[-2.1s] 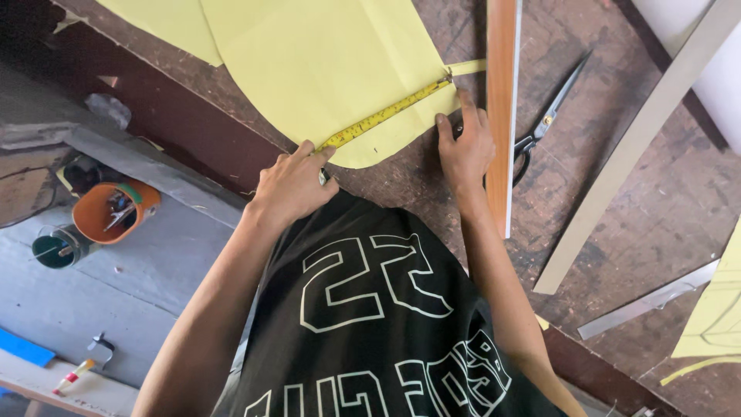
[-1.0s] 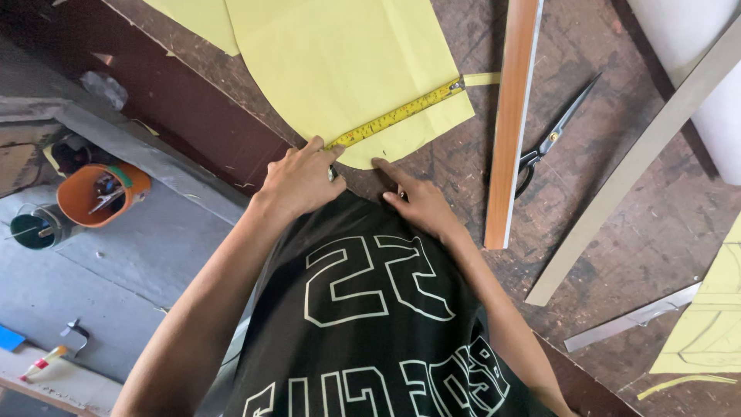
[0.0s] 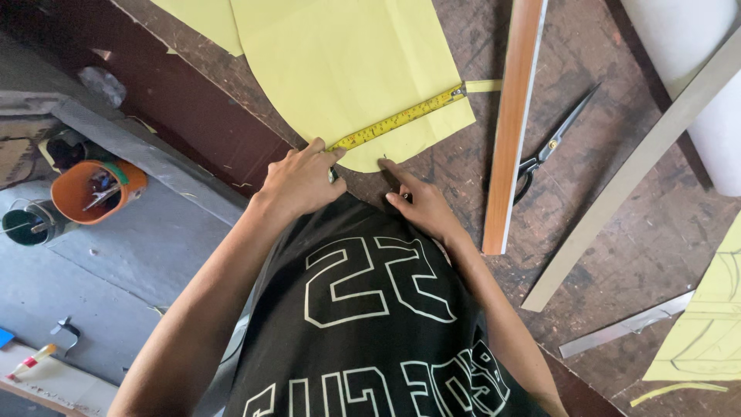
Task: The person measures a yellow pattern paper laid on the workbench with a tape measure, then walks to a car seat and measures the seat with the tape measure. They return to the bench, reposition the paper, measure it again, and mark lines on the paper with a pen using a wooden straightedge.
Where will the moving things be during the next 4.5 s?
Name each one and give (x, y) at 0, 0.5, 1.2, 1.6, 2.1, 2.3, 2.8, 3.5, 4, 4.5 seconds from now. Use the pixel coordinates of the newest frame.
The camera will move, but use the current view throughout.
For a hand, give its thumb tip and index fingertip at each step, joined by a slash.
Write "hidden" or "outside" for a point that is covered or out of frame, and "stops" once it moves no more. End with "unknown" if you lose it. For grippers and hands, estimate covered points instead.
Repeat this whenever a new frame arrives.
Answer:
tape measure with chrome case and yellow blade: (332, 171) (332, 172) outside outside outside outside outside outside outside outside
black pen with pale tip: (408, 197) (407, 196) (414, 196) (398, 164) (370, 102) (372, 100) (379, 90) (378, 77) (361, 48) outside
left hand: (336, 183)/(339, 149) (341, 183)/(342, 149) outside outside outside outside outside outside outside outside
right hand: (388, 198)/(385, 159) (391, 197)/(387, 160) (393, 197)/(387, 162) (374, 165)/(373, 133) (352, 108)/(349, 89) (354, 101)/(352, 92) (359, 93)/(356, 95) (367, 72)/(362, 67) (355, 60)/(348, 36) outside

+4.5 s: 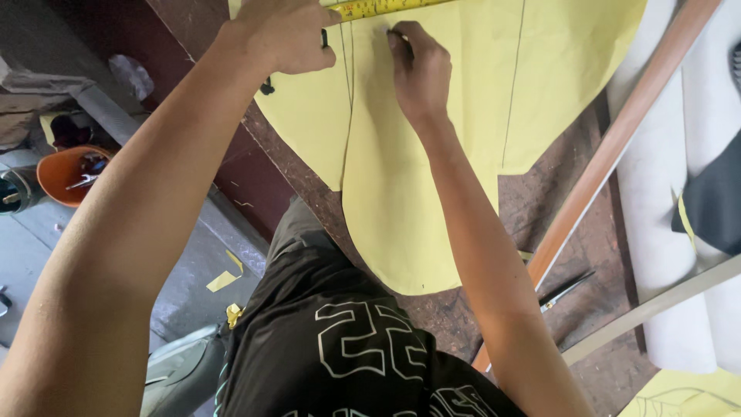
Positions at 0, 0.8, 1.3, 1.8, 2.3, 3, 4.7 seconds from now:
tape measure with chrome case and yellow blade: (324, 36) (324, 37) (301, 24) (276, 10) outside hidden hidden
black pen with pale tip: (398, 39) (394, 36) (416, 150) (432, 230) (443, 288) (420, 303) (428, 309)
wooden straightedge with metal edge: (609, 156) (609, 156) (577, 198) (541, 210) (400, 180) (379, 191) (385, 200)
right hand: (389, 18)/(390, 20) (393, 20)/(394, 23) (518, 265)/(562, 264) (484, 288)/(516, 286) (410, 295)/(440, 279) (385, 309)/(416, 291) (398, 312)/(424, 298)

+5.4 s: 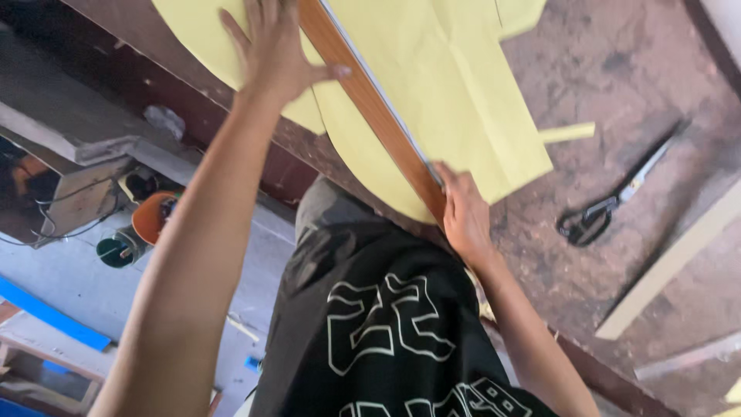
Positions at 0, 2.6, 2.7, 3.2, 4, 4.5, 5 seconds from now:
black pen with pale tip: hidden hidden hidden hidden (500, 221) (531, 188) (566, 149)
wooden straightedge with metal edge: (370, 104) outside outside (309, 59) (384, 155) (652, 101) (662, 187)
left hand: (345, 78)/outside (358, 85)/outside (359, 87)/outside unknown

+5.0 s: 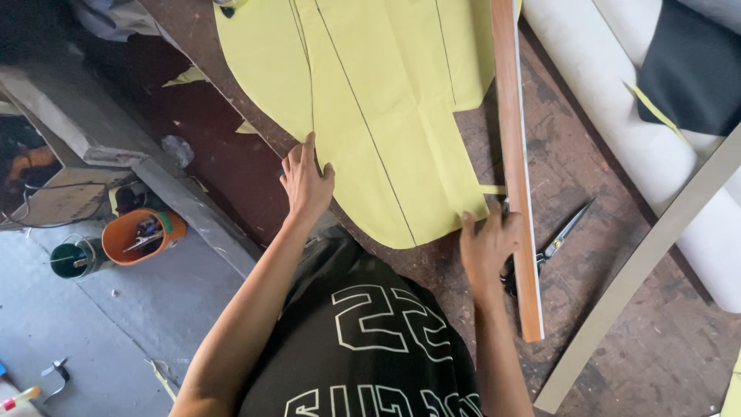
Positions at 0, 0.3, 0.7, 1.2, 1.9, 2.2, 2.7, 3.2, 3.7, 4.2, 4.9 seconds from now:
black pen with pale tip: (505, 208) (496, 216) (485, 225) (484, 225) (484, 223) (484, 222) (486, 225) (483, 224) (479, 221) (482, 225) hidden
folded yellow pattern piece with one curved side: (388, 122) (384, 117) (387, 124) (392, 121) (388, 130) (388, 137) (386, 141) (384, 130) (394, 117) outside (403, 138)
left hand: (329, 167)/(306, 131) (338, 153)/(298, 124) (343, 155)/(299, 127) (344, 147)/(329, 132) (337, 154)/(310, 128) (335, 149)/(304, 119) (320, 151)/(297, 129) (332, 139)/(306, 106) (356, 93)/(347, 85) outside (346, 176)/(378, 169)
right hand: (468, 216)/(497, 202) (461, 213)/(483, 206) (470, 223)/(479, 222) (468, 222)/(480, 219) (469, 217)/(479, 216) (469, 216)/(478, 216) (471, 218)/(476, 220) (469, 215)/(476, 217) (465, 216)/(471, 216) (467, 220)/(474, 222) (517, 240)/(489, 240)

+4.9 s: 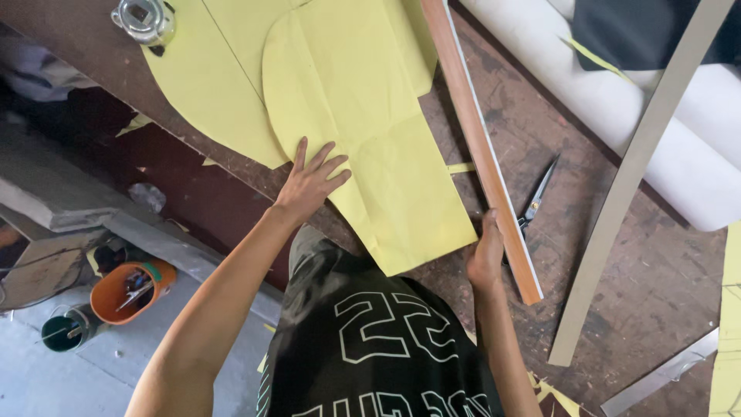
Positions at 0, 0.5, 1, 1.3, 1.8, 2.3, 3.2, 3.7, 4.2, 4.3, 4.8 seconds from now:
black pen with pale tip: hidden hidden hidden (416, 217) (394, 192) (373, 166) (378, 158) (350, 50) (326, 45) (325, 38) (316, 37)
folded yellow pattern piece with one curved side: (365, 137) (366, 149) (370, 157) (359, 145) (355, 121) (367, 116) (354, 98) (331, 72) (325, 79) (324, 74) (320, 69)
left hand: (318, 186)/(348, 173) (314, 194)/(326, 167) (362, 234)/(353, 197) (329, 188)/(324, 161) (280, 60)/(258, 21) (307, 66)/(293, 41) (302, 72)/(303, 35) (311, 72)/(308, 37) (310, 78)/(314, 47) (309, 78)/(312, 48) (305, 76)/(307, 43)
right hand: (497, 210)/(471, 216) (497, 225)/(510, 217) (478, 217)/(498, 201) (391, 244)/(405, 212) (416, 197)/(431, 174) (344, 184)/(361, 152) (362, 169)/(366, 150) (348, 61)/(350, 38) (335, 50)/(324, 36) (333, 44)/(320, 30) (324, 41)/(313, 24)

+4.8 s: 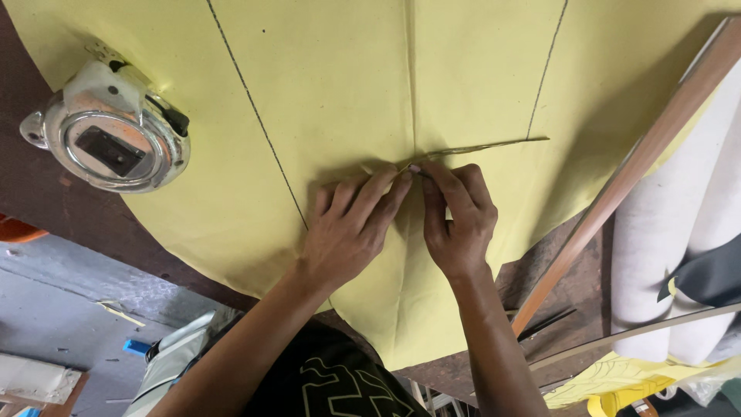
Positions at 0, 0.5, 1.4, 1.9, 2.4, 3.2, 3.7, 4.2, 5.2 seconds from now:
black pen with pale tip: (421, 173) (422, 175) (416, 171) (463, 297) (437, 322) (441, 341) (441, 352) (443, 359) (426, 378)
folded yellow pattern piece with one curved side: (417, 249) (418, 241) (414, 241) (434, 239) (427, 281) (421, 332) (420, 339) stops
left hand: (381, 207)/(405, 175) (393, 208)/(404, 179) (381, 206)/(401, 172) (376, 169)/(389, 155) (390, 306)/(408, 301) (393, 365)/(399, 356) (390, 372)/(400, 361) (392, 368)/(397, 363) (406, 365)/(403, 354)
right hand: (430, 178)/(427, 159) (431, 184)/(428, 168) (425, 175)/(423, 158) (455, 310)/(446, 293) (414, 334)/(429, 319) (416, 345)/(428, 338) (415, 358)/(426, 347) (414, 365)/(427, 353) (404, 387)/(407, 380)

